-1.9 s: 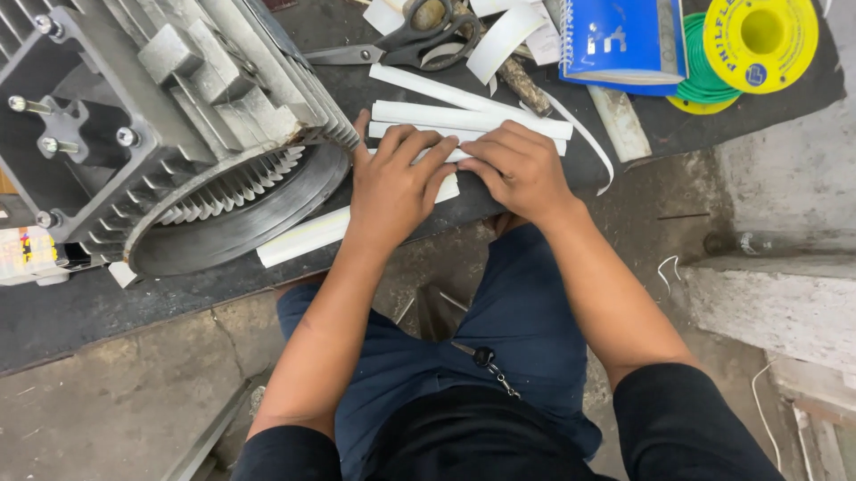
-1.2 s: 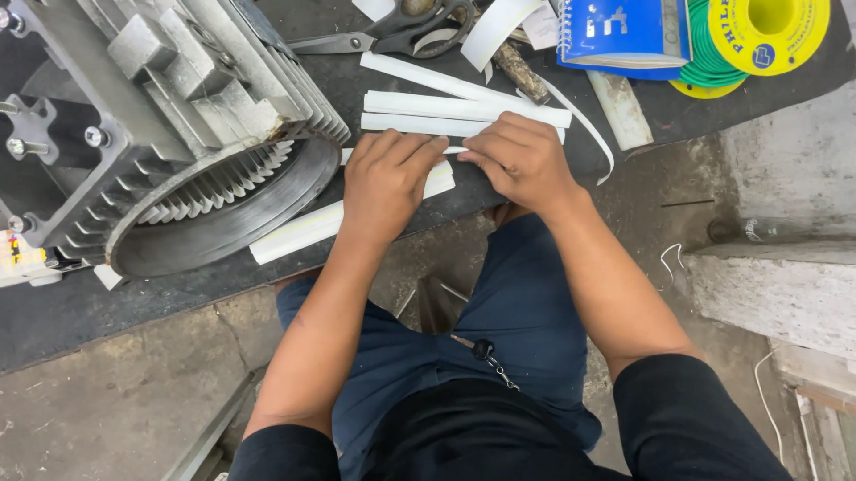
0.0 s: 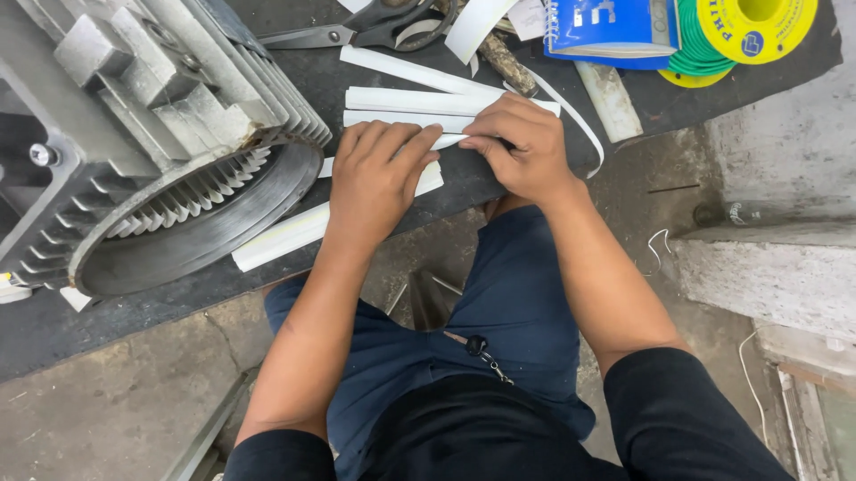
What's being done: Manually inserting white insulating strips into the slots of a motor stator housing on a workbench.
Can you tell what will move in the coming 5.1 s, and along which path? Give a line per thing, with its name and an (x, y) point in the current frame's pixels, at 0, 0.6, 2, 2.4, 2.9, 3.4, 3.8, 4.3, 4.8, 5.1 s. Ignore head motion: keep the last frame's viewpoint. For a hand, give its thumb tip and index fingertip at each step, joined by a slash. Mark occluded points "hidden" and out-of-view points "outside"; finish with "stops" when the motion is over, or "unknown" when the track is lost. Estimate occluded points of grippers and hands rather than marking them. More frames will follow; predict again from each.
white insulating strip: (425, 144) (418, 145) (426, 193) (317, 224) (334, 219) stops
left hand: (436, 152)/(437, 133) (427, 149)/(431, 140) (372, 230)/(376, 199) (258, 273)/(250, 261) (280, 249)/(282, 249) stops
right hand: (458, 135)/(461, 136) (467, 147)/(471, 131) (495, 167)/(503, 136) (398, 190)/(404, 174) (406, 192)/(403, 174) stops

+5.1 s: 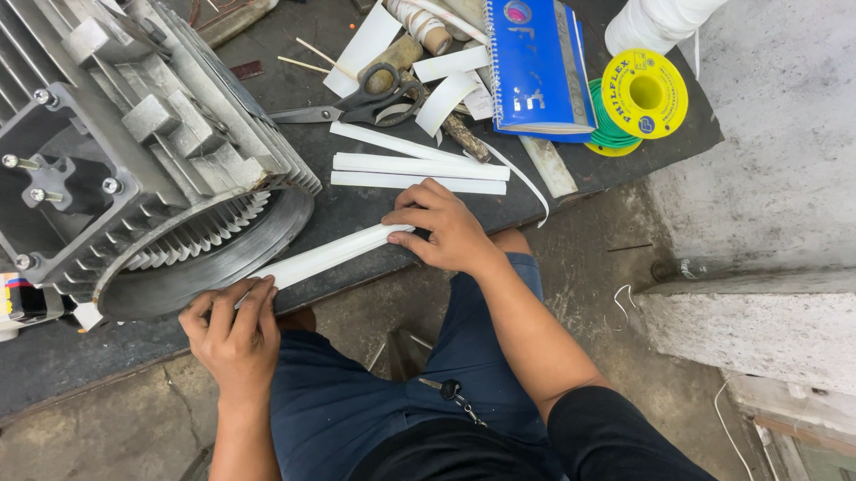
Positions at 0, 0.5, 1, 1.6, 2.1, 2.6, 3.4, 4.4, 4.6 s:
left hand: (267, 282)/(270, 285) (267, 282)/(270, 285) (265, 278)/(268, 283) (264, 278)/(266, 284) (264, 277)/(267, 282) (265, 277)/(266, 283) (266, 278)/(267, 284) (309, 285)/(303, 259) (306, 278)/(306, 263)

